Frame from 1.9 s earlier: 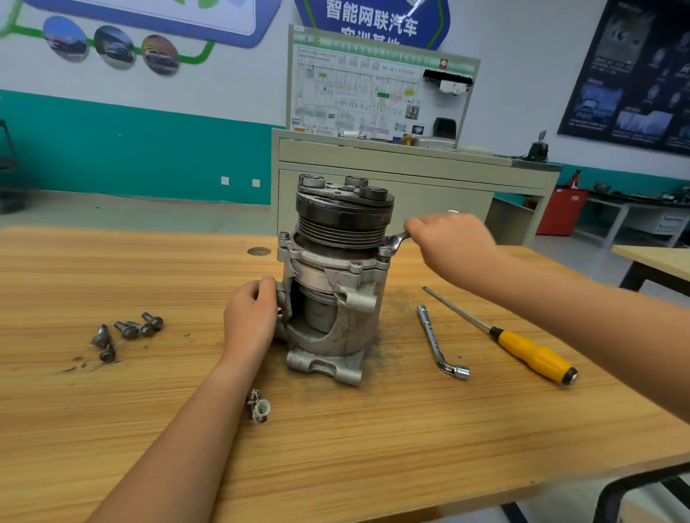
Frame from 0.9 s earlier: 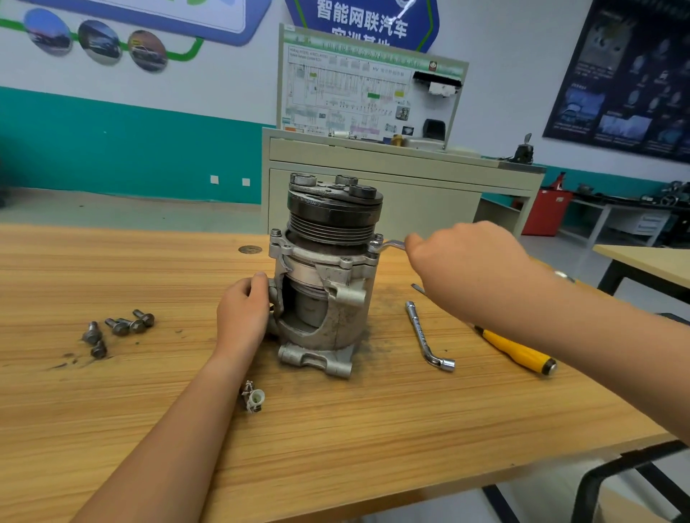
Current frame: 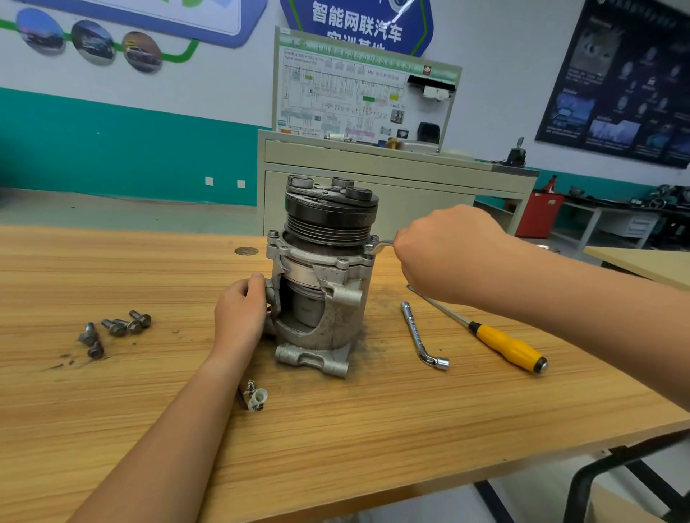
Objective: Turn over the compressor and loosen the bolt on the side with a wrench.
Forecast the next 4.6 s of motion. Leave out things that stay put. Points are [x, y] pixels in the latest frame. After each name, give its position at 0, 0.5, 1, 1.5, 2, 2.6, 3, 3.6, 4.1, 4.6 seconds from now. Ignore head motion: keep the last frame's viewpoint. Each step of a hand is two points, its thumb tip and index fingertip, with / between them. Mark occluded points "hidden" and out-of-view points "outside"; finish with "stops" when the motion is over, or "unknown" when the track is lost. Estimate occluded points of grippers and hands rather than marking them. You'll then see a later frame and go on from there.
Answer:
silver offset ring wrench: [387, 243] [399, 242] [381, 236] [412, 246] [392, 246] [385, 231] [434, 183] [402, 251] [401, 245] [381, 231]
right hand: [409, 244]/[416, 253] [429, 240]/[414, 237] [403, 228]/[386, 222] [432, 257]/[425, 248] [408, 252]/[420, 252] [416, 220]/[391, 213] [425, 200]/[421, 173] [429, 261]/[414, 252] [423, 251]/[424, 244] [403, 224]/[384, 211]

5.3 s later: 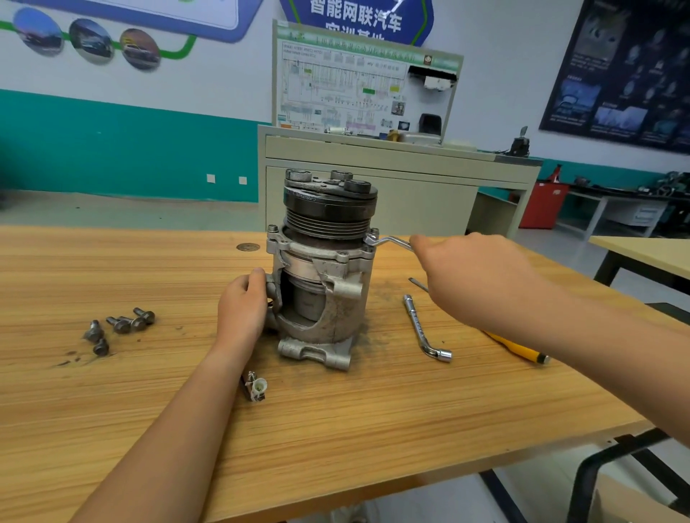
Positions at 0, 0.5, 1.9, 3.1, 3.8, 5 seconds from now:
silver offset ring wrench: [400, 242] [396, 236] [419, 235] [403, 239] [387, 231] [387, 210]
right hand: [442, 253]/[420, 243] [428, 246]/[425, 245] [443, 237]/[429, 233] [419, 240]/[418, 246] [425, 235]/[416, 236] [391, 203]/[384, 191]

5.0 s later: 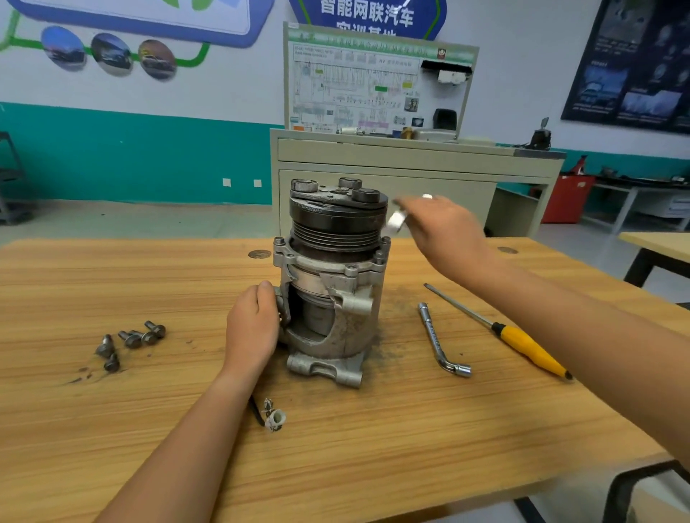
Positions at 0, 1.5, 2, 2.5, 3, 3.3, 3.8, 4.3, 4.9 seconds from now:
silver offset ring wrench: [399, 218] [405, 235] [447, 170] [414, 251] [405, 244] [407, 236] [441, 173] [417, 251] [411, 243]
right hand: [403, 211]/[395, 198] [440, 232]/[423, 224] [435, 196]/[431, 185] [453, 261]/[431, 252] [425, 255]/[424, 245] [436, 231]/[422, 227] [428, 198]/[425, 184] [451, 265]/[425, 244] [453, 238]/[424, 226]

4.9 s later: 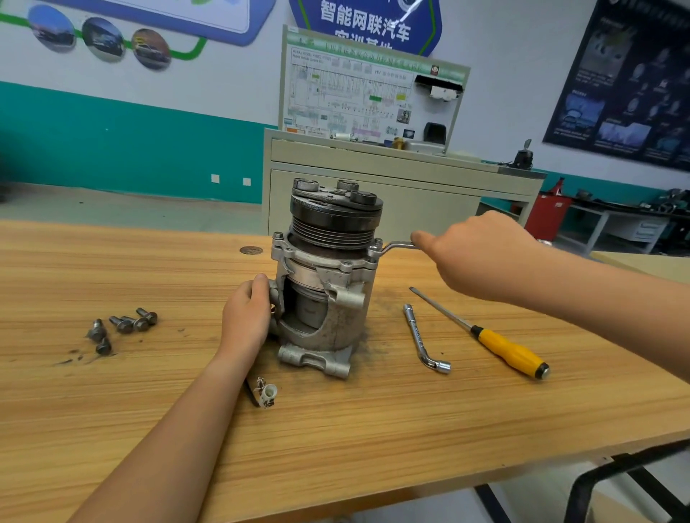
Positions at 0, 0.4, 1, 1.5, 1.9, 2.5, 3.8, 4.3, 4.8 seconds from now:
silver offset ring wrench: [402, 245] [379, 237] [406, 255] [398, 247] [396, 246] [407, 248] [408, 241] [406, 212] [410, 253]
right hand: [440, 242]/[415, 230] [394, 227]/[378, 220] [431, 266]/[413, 253] [413, 258]/[420, 250] [420, 259]/[423, 256] [445, 255]/[421, 239] [437, 242]/[422, 238] [409, 225]/[405, 209] [439, 268]/[409, 241]

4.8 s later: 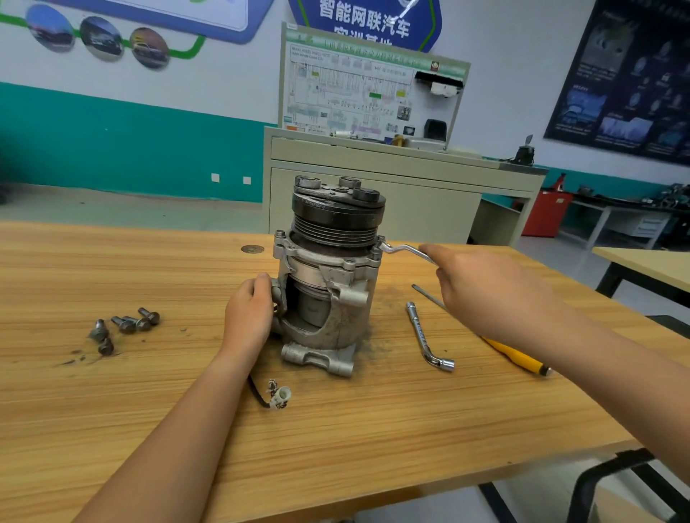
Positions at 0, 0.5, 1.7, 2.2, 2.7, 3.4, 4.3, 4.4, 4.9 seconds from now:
silver offset ring wrench: [413, 250] [400, 249] [403, 246] [398, 245] [397, 234] [416, 212] [378, 250] [378, 251] [388, 243]
left hand: [260, 272]/[274, 295] [260, 271]/[276, 293] [261, 271]/[278, 289] [260, 270]/[277, 292] [254, 275]/[273, 295] [252, 260]/[256, 260] [338, 274]/[304, 211] [339, 276]/[307, 218] [334, 278]/[300, 229]
right hand: [443, 266]/[412, 239] [431, 265]/[422, 235] [442, 265]/[401, 230] [441, 251]/[429, 245] [440, 226]/[409, 213] [423, 235]/[406, 201] [424, 260]/[397, 242] [422, 263]/[394, 242] [423, 237]/[398, 220]

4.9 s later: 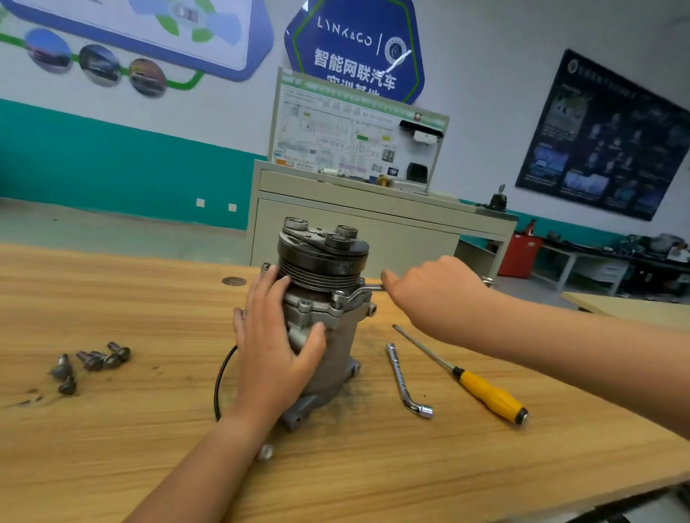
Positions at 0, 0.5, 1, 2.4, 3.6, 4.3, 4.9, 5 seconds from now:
silver offset ring wrench: [372, 288] [407, 238] [394, 301] [396, 280] [365, 274] [369, 297] [371, 277] [368, 275]
left hand: [318, 323]/[287, 271] [317, 320]/[293, 278] [317, 319]/[324, 308] [318, 320]/[296, 282] [315, 317]/[294, 277] stops
right hand: [405, 284]/[382, 266] [400, 259]/[396, 248] [396, 301]/[388, 303] [415, 299]/[393, 270] [382, 267]/[378, 261] [415, 308]/[397, 300] [405, 273]/[396, 270] [397, 273]/[382, 262]

